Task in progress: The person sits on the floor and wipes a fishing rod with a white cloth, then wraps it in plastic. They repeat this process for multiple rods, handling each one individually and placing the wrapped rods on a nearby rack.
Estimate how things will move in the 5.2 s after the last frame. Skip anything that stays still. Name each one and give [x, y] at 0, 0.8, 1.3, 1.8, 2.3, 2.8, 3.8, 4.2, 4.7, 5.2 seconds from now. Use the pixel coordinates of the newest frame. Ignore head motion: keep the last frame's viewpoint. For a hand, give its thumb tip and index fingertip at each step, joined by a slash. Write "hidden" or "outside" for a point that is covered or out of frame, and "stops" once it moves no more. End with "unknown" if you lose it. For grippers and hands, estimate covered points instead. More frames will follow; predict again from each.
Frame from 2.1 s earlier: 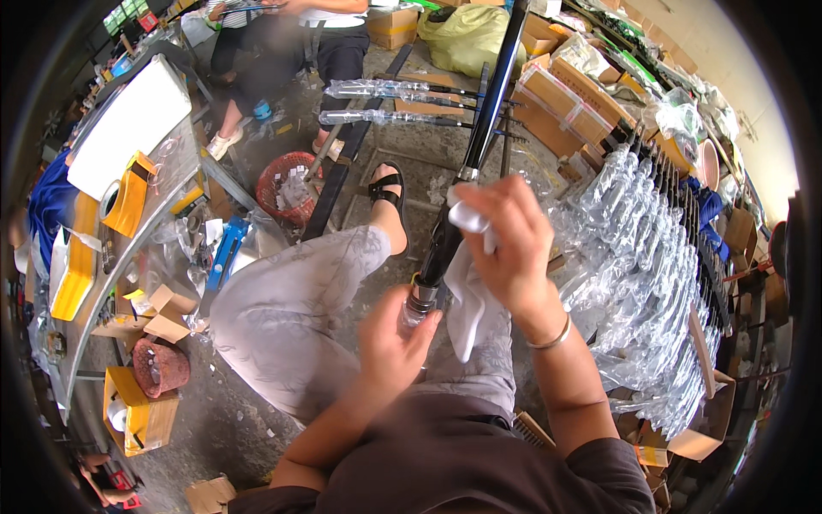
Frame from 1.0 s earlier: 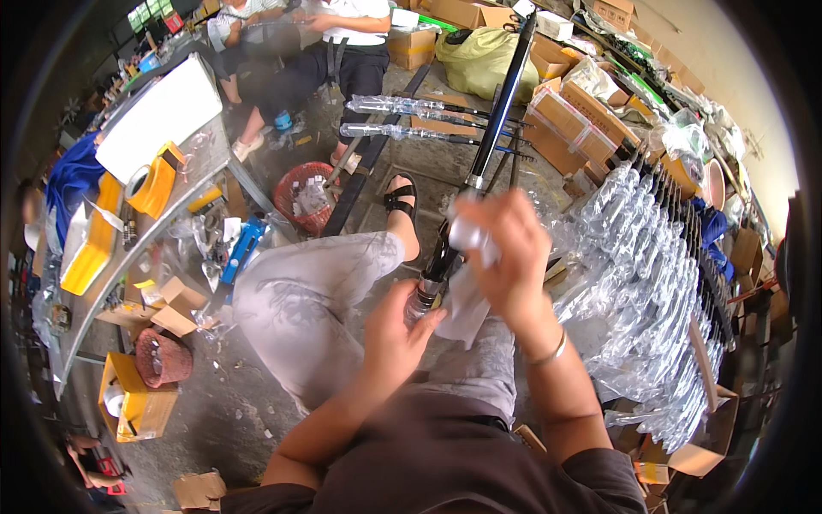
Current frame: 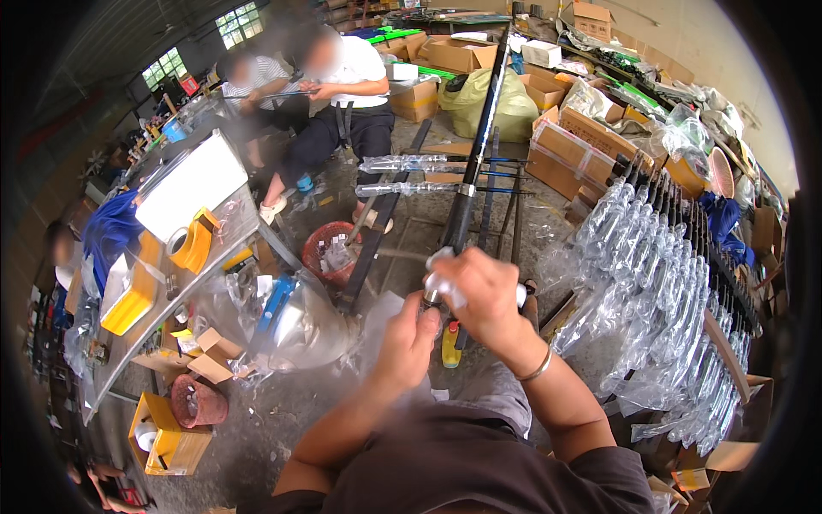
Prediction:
black fishing rod with plastic-wrapped handle: [457, 225] [447, 194] [443, 200] [438, 215] [433, 219] [428, 229] [423, 232] [435, 224] [435, 226] [407, 228]
white cloth: [439, 280] [424, 253] [440, 259] [453, 249] [451, 223] [445, 219] [443, 268] [444, 238] [425, 263] [470, 256]
left hand: [433, 308]/[437, 300] [427, 267]/[431, 264] [417, 264]/[442, 281] [408, 269]/[439, 291] [400, 267]/[433, 298] [398, 275]/[425, 306] [392, 281]/[422, 313] [397, 283]/[426, 317] [401, 278]/[431, 304] [377, 273]/[406, 298]
right hand: [439, 275]/[441, 261] [434, 242]/[425, 225] [442, 237]/[434, 214] [440, 228]/[435, 206] [432, 204]/[436, 185] [430, 216]/[432, 201] [431, 239]/[424, 219] [425, 258]/[418, 234] [431, 266]/[418, 242] [487, 209]/[451, 213]

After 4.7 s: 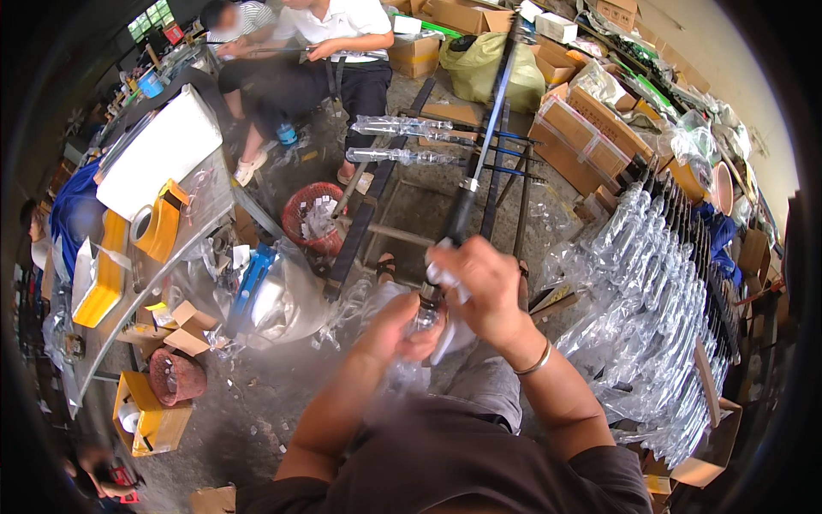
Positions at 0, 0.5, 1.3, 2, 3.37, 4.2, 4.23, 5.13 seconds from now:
black fishing rod with plastic-wrapped handle: [455, 229] [419, 225] [447, 255] [472, 273] [452, 272] [458, 280] [459, 281] [481, 125]
white cloth: [443, 280] [492, 270] [506, 237] [489, 226] [482, 236] [480, 230] [478, 230] [514, 224]
left hand: [410, 291]/[441, 319] [380, 281]/[411, 309] [409, 312]/[424, 328] [424, 325]/[436, 344] [421, 326]/[414, 323] [424, 334]/[412, 319] [428, 339]/[416, 324] [479, 166]/[510, 180]
right hand: [448, 281]/[438, 257] [518, 216]/[475, 215] [506, 232]/[517, 219] [512, 230]/[512, 215] [495, 228]/[491, 221] [510, 204]/[501, 205] [515, 199]/[504, 201] [520, 190]/[510, 181]

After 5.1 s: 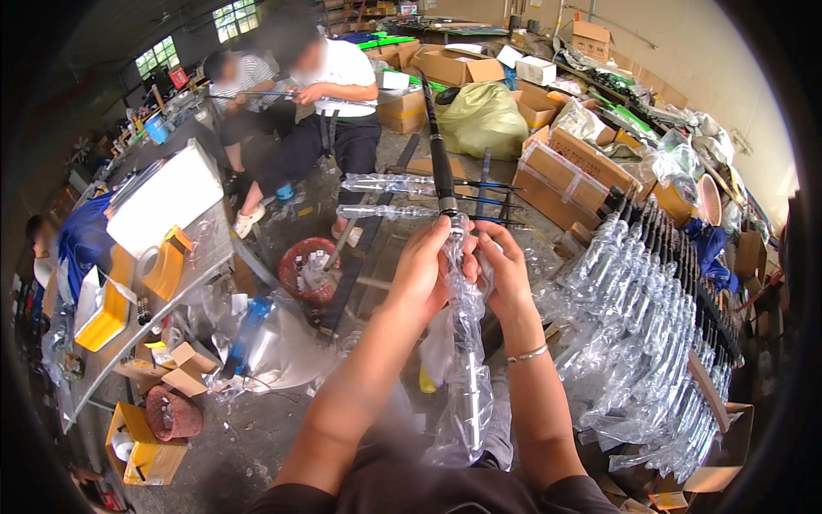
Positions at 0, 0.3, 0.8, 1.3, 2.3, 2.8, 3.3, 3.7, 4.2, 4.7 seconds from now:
black fishing rod with plastic-wrapped handle: [444, 180] [489, 203] [492, 220] [490, 226] [490, 230] [494, 233] [499, 237] [499, 237] [499, 238] [440, 202]
white cloth: [483, 267] hidden hidden hidden hidden hidden [507, 259] [504, 277] [501, 297] [497, 317]
left hand: [440, 216]/[471, 226] [475, 233]/[503, 249] [479, 253]/[505, 266] [477, 255]/[505, 270] [479, 259]/[504, 273] [481, 267]/[510, 279] [490, 270]/[513, 285] [490, 274]/[513, 286] [491, 274]/[513, 287] [432, 257]/[456, 257]
right hand: [485, 235]/[478, 227] [504, 208]/[481, 200] [509, 232]/[494, 218] [508, 238]/[489, 223] [506, 243]/[489, 230] [510, 231]/[488, 231] [517, 214]/[489, 215] [509, 209]/[489, 214] [511, 209]/[489, 216] [508, 293]/[510, 277]

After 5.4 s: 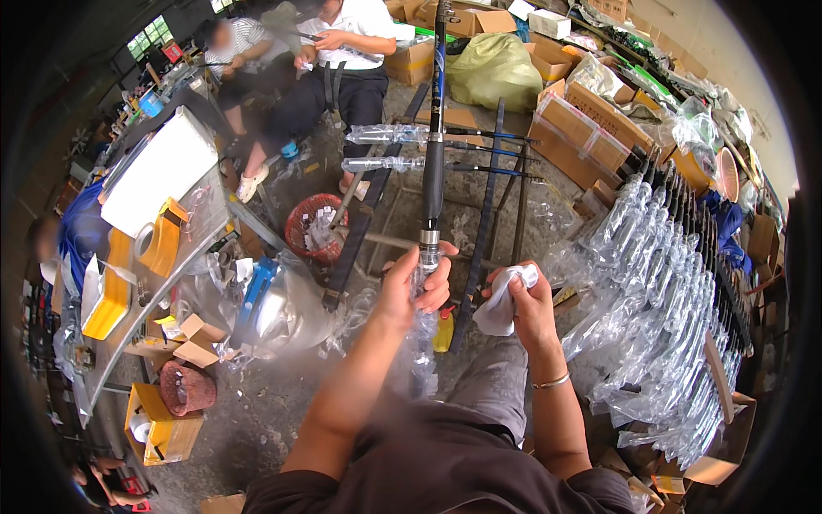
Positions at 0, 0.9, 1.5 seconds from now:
black fishing rod with plastic-wrapped handle: [433, 184] [422, 199] [430, 220]
white cloth: [502, 299] [490, 312] [453, 277]
left hand: [414, 246]/[452, 250] [404, 253]/[437, 265] [405, 275]/[423, 309]
right hand: [514, 273]/[510, 279] [501, 287]/[497, 284] [442, 287]/[444, 252]

